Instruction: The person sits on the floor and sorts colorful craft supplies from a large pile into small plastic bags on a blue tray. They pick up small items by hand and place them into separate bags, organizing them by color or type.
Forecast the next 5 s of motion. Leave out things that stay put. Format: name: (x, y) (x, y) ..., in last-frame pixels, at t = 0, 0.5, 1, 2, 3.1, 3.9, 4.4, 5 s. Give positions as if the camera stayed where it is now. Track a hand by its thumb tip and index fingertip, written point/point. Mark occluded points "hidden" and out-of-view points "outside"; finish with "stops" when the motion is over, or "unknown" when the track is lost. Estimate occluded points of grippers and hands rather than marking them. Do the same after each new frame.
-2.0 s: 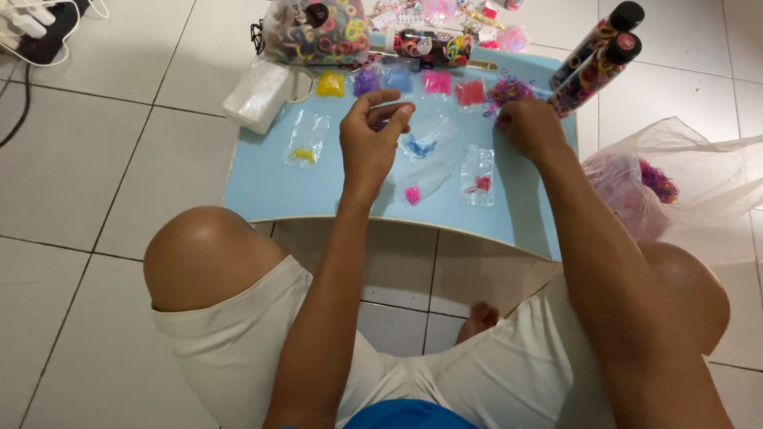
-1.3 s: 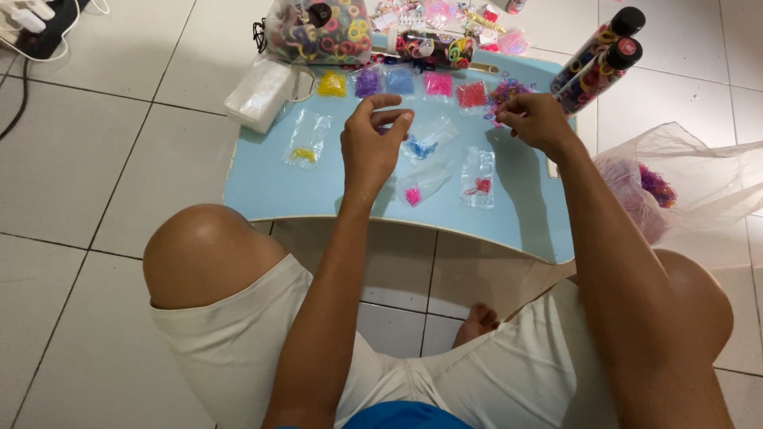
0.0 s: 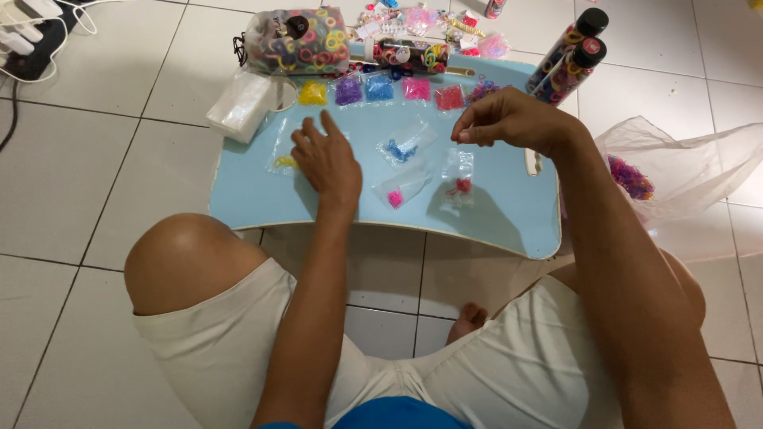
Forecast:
small clear bag with a few red rubber bands: (459, 180) (459, 180) (459, 180) (481, 166) (474, 161) (439, 140) (443, 140) (466, 161)
left hand: (337, 154)/(324, 115) (435, 188)/(431, 173) (460, 193)/(441, 178) (483, 185)/(485, 154) (477, 182)/(480, 147) (436, 135)/(437, 133) (451, 152)/(442, 128) (464, 179)/(470, 148)
right hand: (459, 144)/(459, 140) (463, 143)/(462, 140) (461, 165)/(460, 160) (508, 144)/(504, 140) (501, 120)/(491, 127) (491, 133)/(493, 130) (500, 128)/(506, 120) (510, 127)/(505, 121)

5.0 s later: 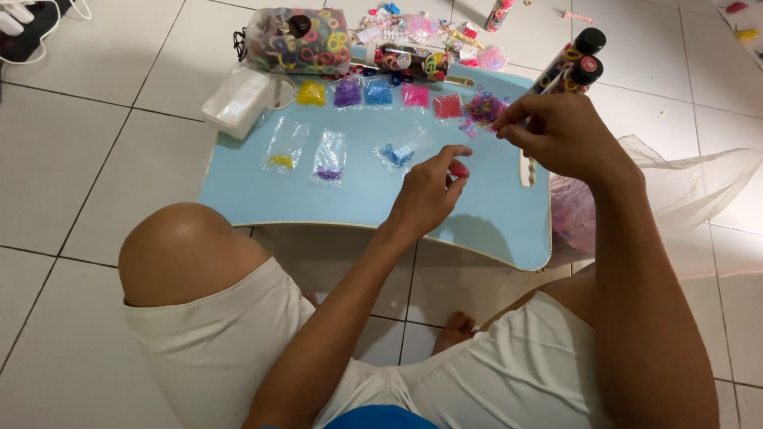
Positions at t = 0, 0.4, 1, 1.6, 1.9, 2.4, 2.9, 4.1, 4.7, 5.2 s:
small clear bag with a few red rubber bands: (461, 166) (464, 166) (468, 164) (444, 176) (472, 196) (474, 203) stops
small clear bag with a few pink rubber bands: (420, 194) (420, 194) (420, 194) (420, 194) (420, 194) (419, 191) (418, 188) (412, 169) (445, 159) (456, 158)
left hand: (459, 184)/(466, 153) (463, 184)/(471, 153) (468, 187)/(473, 150) (446, 185)/(444, 163) (462, 210)/(454, 197) (445, 193)/(431, 173) (413, 206)/(398, 184) (430, 177)/(421, 167) (452, 177)/(447, 156) (455, 178)/(454, 156)
right hand: (506, 133)/(501, 128) (497, 142)/(492, 134) (493, 147)/(491, 141) (501, 128)/(497, 125) (478, 139)/(479, 137) (479, 142)/(479, 139) (482, 137)/(476, 134) (476, 131)/(481, 133) (491, 130)/(494, 126) (490, 148)/(486, 147)

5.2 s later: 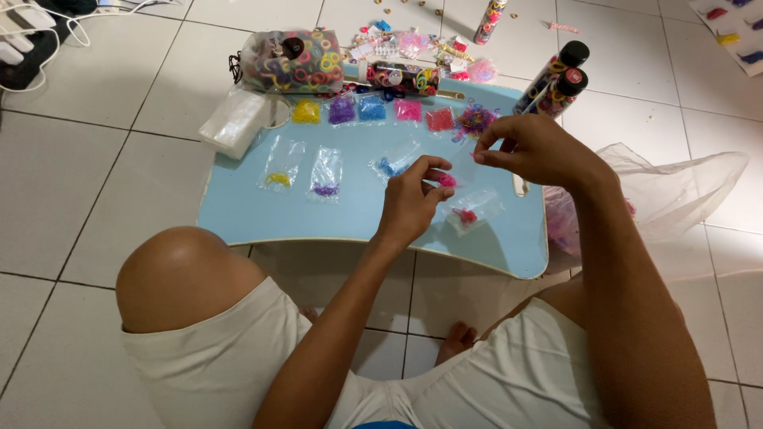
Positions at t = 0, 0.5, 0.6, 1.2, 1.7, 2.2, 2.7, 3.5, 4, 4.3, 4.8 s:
small clear bag with a few pink rubber bands: (451, 175) (452, 174) (452, 174) (450, 183) (450, 177) (423, 175) (411, 170) (413, 177) (424, 178) (427, 179) (434, 180)
left hand: (451, 190)/(448, 168) (453, 188)/(449, 166) (454, 188)/(449, 165) (457, 196)/(454, 163) (458, 199)/(452, 159) (441, 185)/(429, 148) (437, 178)/(419, 150) (429, 185)/(419, 159) (434, 193)/(428, 162) (437, 197)/(433, 164) (442, 199)/(441, 163)
right hand: (483, 160)/(480, 159) (484, 159)/(477, 156) (489, 155)/(476, 152) (477, 181)/(464, 171) (465, 155)/(456, 155) (483, 102)/(475, 104) (486, 142)/(490, 138) (489, 147)/(488, 142) (484, 135)/(479, 130) (492, 145)/(488, 138) (484, 158)/(474, 156)

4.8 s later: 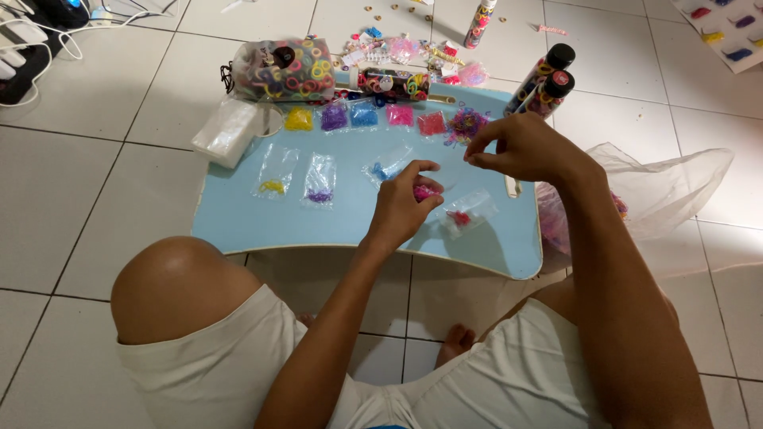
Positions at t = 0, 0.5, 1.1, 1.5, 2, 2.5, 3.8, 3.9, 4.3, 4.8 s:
small clear bag with a few pink rubber bands: (430, 185) (434, 187) (427, 175) (417, 174) (413, 173) (425, 184) (412, 202) stops
small clear bag with a few yellow rubber bands: (275, 173) (275, 173) (275, 173) (275, 173) (275, 173) (275, 173) (281, 153) (341, 143) (423, 163) (429, 163)
left hand: (439, 203)/(436, 168) (450, 205)/(446, 169) (430, 170)/(425, 166) (427, 168)/(418, 159) (422, 173)/(415, 159) (425, 185)/(425, 159) (308, 154)/(290, 140) (360, 147)/(339, 126) (437, 172)/(422, 147) (441, 177)/(425, 149)
right hand: (479, 162)/(469, 160) (471, 156)/(461, 156) (483, 153)/(475, 143) (479, 148)/(479, 145) (479, 140)/(480, 138) (479, 118)/(479, 116) (480, 139)/(480, 135) (479, 133)/(478, 129) (472, 124)/(468, 120) (473, 142)/(468, 136)

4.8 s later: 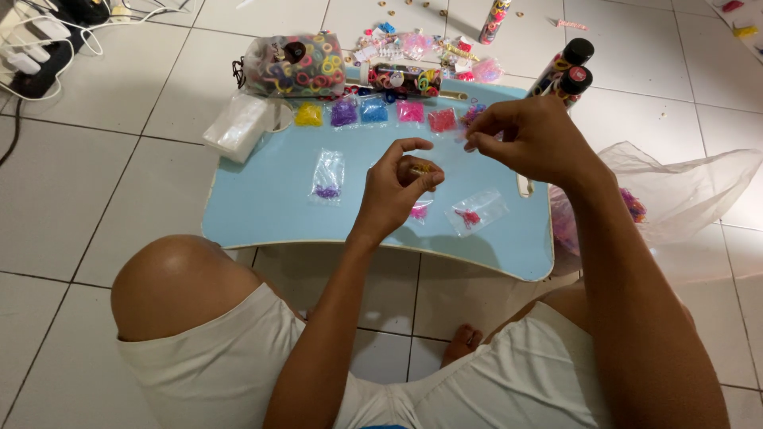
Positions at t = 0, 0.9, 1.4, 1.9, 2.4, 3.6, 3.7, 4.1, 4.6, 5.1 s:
small clear bag with a few red rubber bands: (477, 213) (477, 213) (477, 213) (477, 213) (477, 213) (477, 213) (477, 213) (477, 213) (478, 212) (481, 179)
small clear bag with a few yellow rubber bands: (427, 164) (349, 146) (268, 160) (276, 174) stops
left hand: (443, 177)/(429, 149) (361, 146)/(355, 138) (274, 174)/(273, 174) (283, 171)/(247, 152) (384, 180)/(388, 163) (408, 203)/(400, 180) (408, 201)/(398, 178) (433, 197)/(415, 182) (472, 215)/(468, 204) (480, 193)/(461, 172)
right hand: (477, 142)/(471, 137) (495, 144)/(488, 146) (488, 150)/(492, 148) (477, 148)/(478, 144) (486, 145)/(492, 143) (487, 140)/(487, 140) (485, 138)/(488, 137) (475, 144)/(476, 142) (522, 153)/(523, 155) (497, 149)/(499, 152)

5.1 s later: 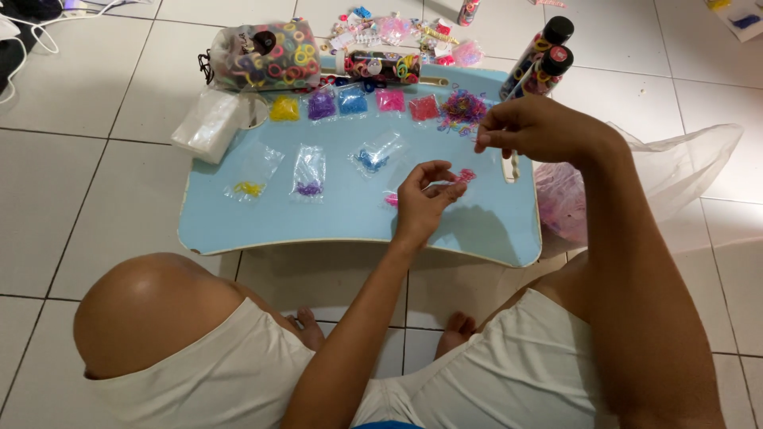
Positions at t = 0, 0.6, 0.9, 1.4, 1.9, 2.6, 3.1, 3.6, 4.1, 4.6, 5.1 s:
small clear bag with a few red rubber bands: (467, 172) (458, 168) (456, 168) (451, 177) (439, 182) (436, 180) (433, 178) (433, 178) (442, 180) (447, 184) (448, 185)
left hand: (467, 186)/(446, 165) (462, 182)/(447, 160) (464, 182)/(448, 159) (469, 192)/(451, 153) (449, 178)/(442, 167) (446, 173)/(442, 165) (442, 173)/(438, 163) (444, 175)/(438, 165) (462, 194)/(448, 165) stops
right hand: (482, 141)/(484, 144) (483, 141)/(484, 141) (480, 143)/(477, 142) (468, 147)/(472, 153) (491, 139)/(480, 131) (486, 133)/(487, 129) (489, 130)/(494, 128) (486, 133)/(491, 129) (475, 128)/(479, 136) (474, 149)/(480, 161) (473, 155)/(476, 166)

